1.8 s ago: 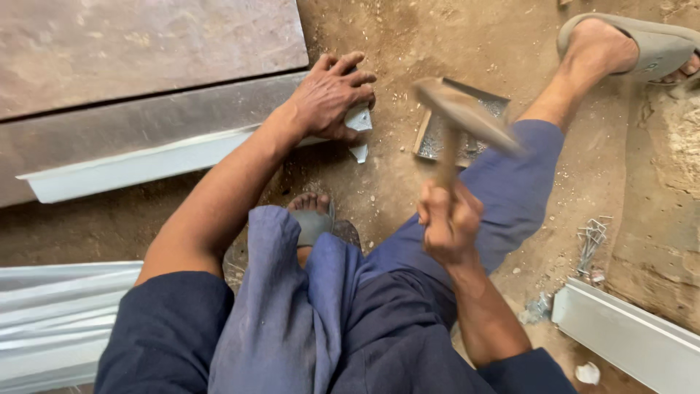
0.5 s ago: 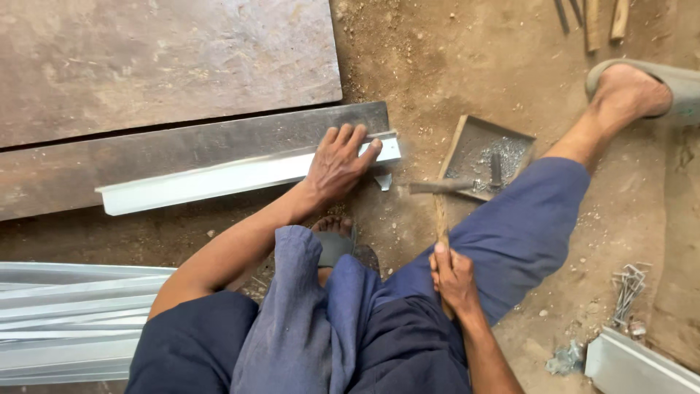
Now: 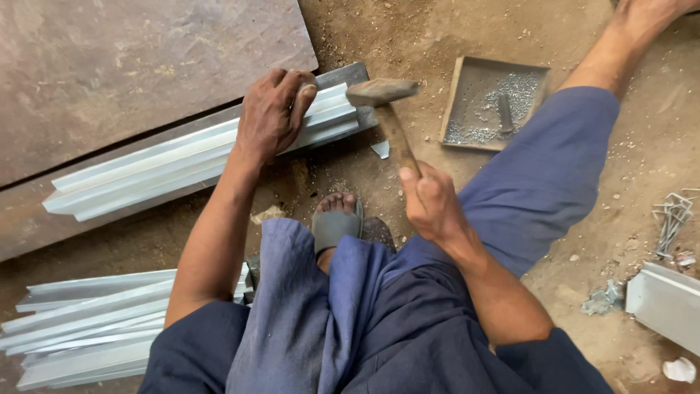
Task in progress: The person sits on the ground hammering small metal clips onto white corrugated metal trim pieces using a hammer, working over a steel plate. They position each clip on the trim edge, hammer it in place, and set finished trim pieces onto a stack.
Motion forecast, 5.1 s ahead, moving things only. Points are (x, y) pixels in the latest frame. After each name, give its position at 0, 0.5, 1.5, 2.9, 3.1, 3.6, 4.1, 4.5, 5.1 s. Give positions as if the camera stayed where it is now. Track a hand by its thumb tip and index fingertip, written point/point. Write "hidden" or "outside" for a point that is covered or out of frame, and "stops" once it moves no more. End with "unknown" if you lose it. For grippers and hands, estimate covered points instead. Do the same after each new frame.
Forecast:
wooden-handled hammer: (394, 131) (401, 144) (430, 205) stops
white corrugated metal trim piece: (202, 153) (203, 153) (107, 137) (209, 157) (209, 157) (234, 145) (249, 144) stops
small metal clip: (381, 149) (381, 149) (381, 149) (395, 153) (389, 155) (384, 96) (389, 91) (384, 93) hidden
left hand: (317, 89)/(312, 83) (315, 87)/(308, 82) (52, 153)/(41, 135) (388, 162)/(389, 160) (385, 171)/(387, 163) (337, 130)/(318, 104) (357, 116)/(336, 92) (352, 113)/(337, 95) (359, 115)/(345, 69)
right hand: (408, 169)/(408, 187) (404, 167)/(403, 182) (299, 132)/(305, 126) (391, 168)/(395, 138) (391, 166)/(393, 141) (390, 107)/(385, 91) (390, 90)/(388, 114) (393, 96)/(402, 127) (405, 141)/(413, 133)

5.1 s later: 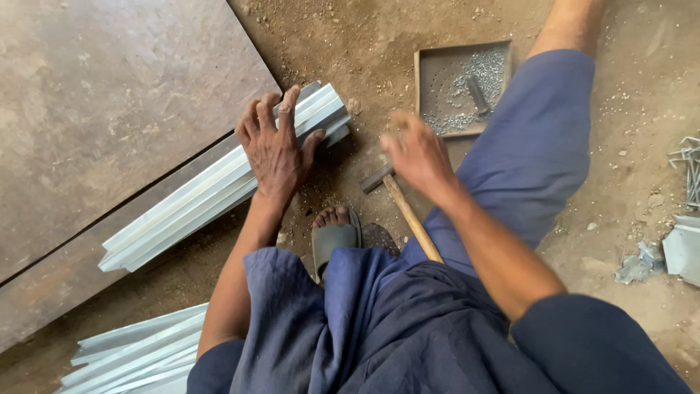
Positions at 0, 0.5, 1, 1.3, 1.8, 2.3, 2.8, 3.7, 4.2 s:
wooden-handled hammer: (402, 205) (414, 127) (395, 116) (402, 142) (392, 195) stops
white corrugated metal trim piece: (224, 181) (229, 182) (224, 183) (224, 183) (222, 187) (199, 185) (182, 174) (179, 161) (175, 156)
left hand: (324, 130)/(298, 90) (344, 102)/(336, 74) (334, 104)/(331, 73) (335, 104)/(335, 72) (337, 106)/(342, 84) (340, 96)/(339, 79) (329, 78)/(326, 71) (322, 56)/(334, 68) (319, 51)/(332, 71)
right hand: (380, 143)/(387, 134) (405, 146)/(407, 153) (392, 134)/(400, 152) (395, 160)/(399, 157) (440, 112)/(437, 106) (426, 94)/(431, 106) (443, 103)/(442, 103) (344, 106)/(341, 102) (335, 96)/(340, 86)

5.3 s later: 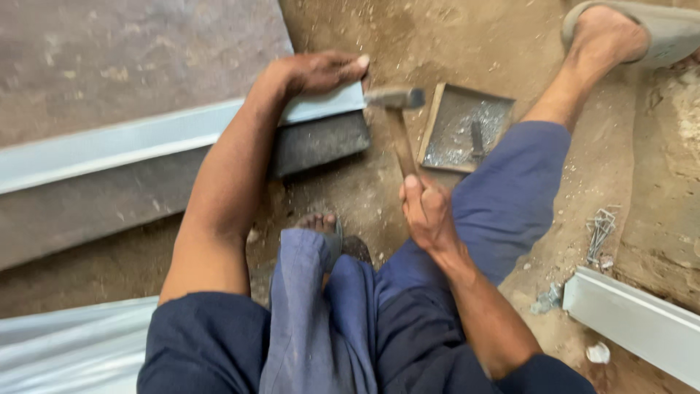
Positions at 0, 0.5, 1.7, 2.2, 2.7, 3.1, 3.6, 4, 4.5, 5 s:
wooden-handled hammer: (401, 142) (402, 144) (567, 121) (475, 98) (422, 200) (443, 166) (420, 173) (393, 221) stops
white corrugated metal trim piece: (170, 136) (172, 138) (166, 135) (172, 133) (181, 213) (242, 197) (250, 192) (251, 196) (243, 198) (237, 193)
left hand: (368, 65)/(366, 75) (368, 65)/(364, 74) (364, 60)/(358, 68) (361, 66)/(357, 62) (347, 145)/(374, 128) (332, 156)/(367, 136) (340, 155)/(371, 134) (354, 159)/(372, 139) (356, 156)/(374, 139) (340, 157)/(369, 138)
right hand: (411, 178)/(403, 200) (405, 176)/(404, 194) (556, 204)/(519, 189) (457, 154)/(433, 176) (408, 225)/(413, 247) (443, 188)/(433, 215) (420, 192)/(422, 216) (420, 173)/(420, 171) (439, 130)/(435, 149) (409, 153)/(410, 147)

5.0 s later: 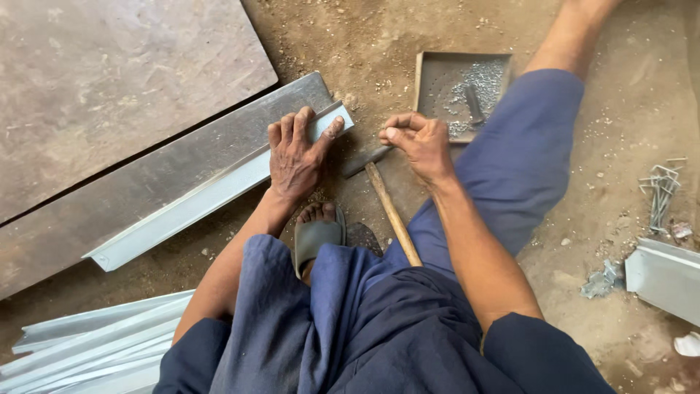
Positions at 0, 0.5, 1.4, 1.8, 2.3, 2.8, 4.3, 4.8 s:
wooden-handled hammer: (385, 199) (385, 199) (385, 199) (385, 199) (385, 199) (386, 158) (423, 186) (578, 327)
white corrugated metal trim piece: (221, 188) (218, 195) (208, 185) (206, 198) (189, 205) (180, 213) (183, 214) (176, 215)
left hand: (317, 143)/(339, 120) (328, 171)/(349, 148) (320, 149)/(336, 125) (338, 150)/(340, 98) (342, 142)/(342, 105) (340, 137)/(342, 101) (341, 138)/(340, 95) (340, 137)/(339, 101)
right hand: (388, 130)/(388, 123) (352, 120)/(349, 117) (346, 123)/(346, 109) (342, 123)/(347, 101) (375, 189)/(393, 171) (402, 190)/(402, 206) (396, 193)/(394, 196) (491, 254)/(455, 220)

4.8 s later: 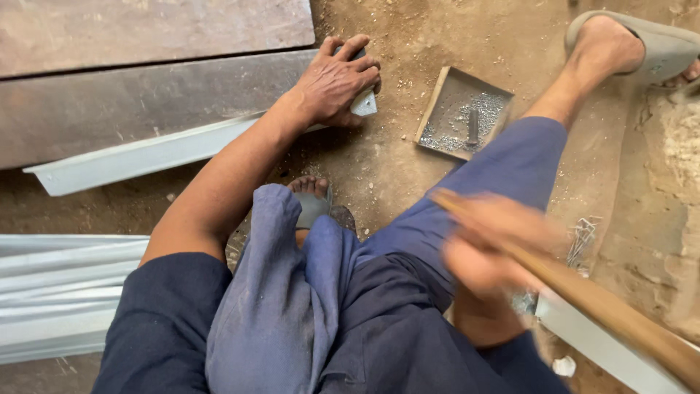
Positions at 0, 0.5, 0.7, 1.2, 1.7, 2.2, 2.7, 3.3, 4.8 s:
wooden-handled hammer: (596, 301) (417, 161) (398, 145) (393, 179) (386, 193) (386, 193) (386, 193) (386, 193) (643, 200)
white corrugated metal trim piece: (202, 142) (216, 143) (218, 141) (232, 136) (53, 200) (64, 201) stops
square tray of rivets: (464, 115) (464, 115) (464, 115) (464, 115) (464, 115) (462, 121) outside outside outside
left hand: (359, 121)/(370, 86) (356, 121)/(374, 77) (355, 121)/(372, 76) (341, 108)/(363, 90) (207, 229)/(236, 186) (184, 213)/(198, 188) (300, 57)/(298, 47) (295, 57)/(291, 52) (312, 116)/(308, 100)
right hand: (513, 245)/(478, 214) (412, 188)/(404, 205) (401, 180)/(397, 185) (385, 199)/(394, 214) (408, 169)/(398, 179) (442, 143)/(444, 148) (459, 14)/(459, 15) (401, 110)/(403, 126) (591, 217)/(583, 222)

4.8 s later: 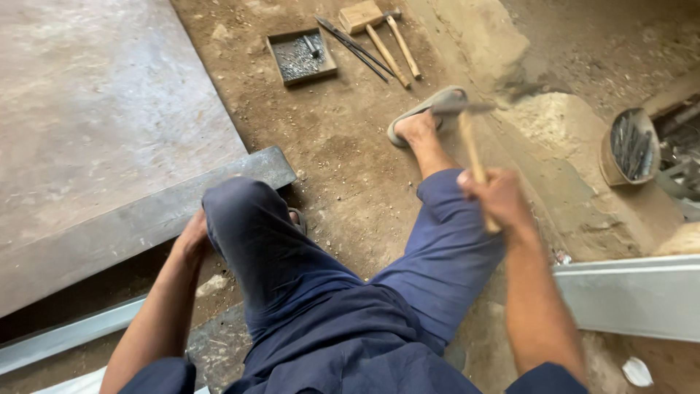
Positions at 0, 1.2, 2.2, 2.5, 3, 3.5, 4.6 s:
wooden-handled hammer: (471, 148) outside hidden hidden hidden hidden hidden
low wooden stool: hidden hidden (306, 359) (306, 359) (304, 356) (198, 125) hidden
left hand: (253, 195)/(250, 190) (166, 239)/(163, 242) (128, 186)/(125, 205) (185, 279)/(173, 284) (293, 381)/(314, 393) (211, 132)/(179, 146) (340, 199)/(345, 198)
right hand: (460, 177)/(463, 185) (343, 8)/(358, 4) unknown

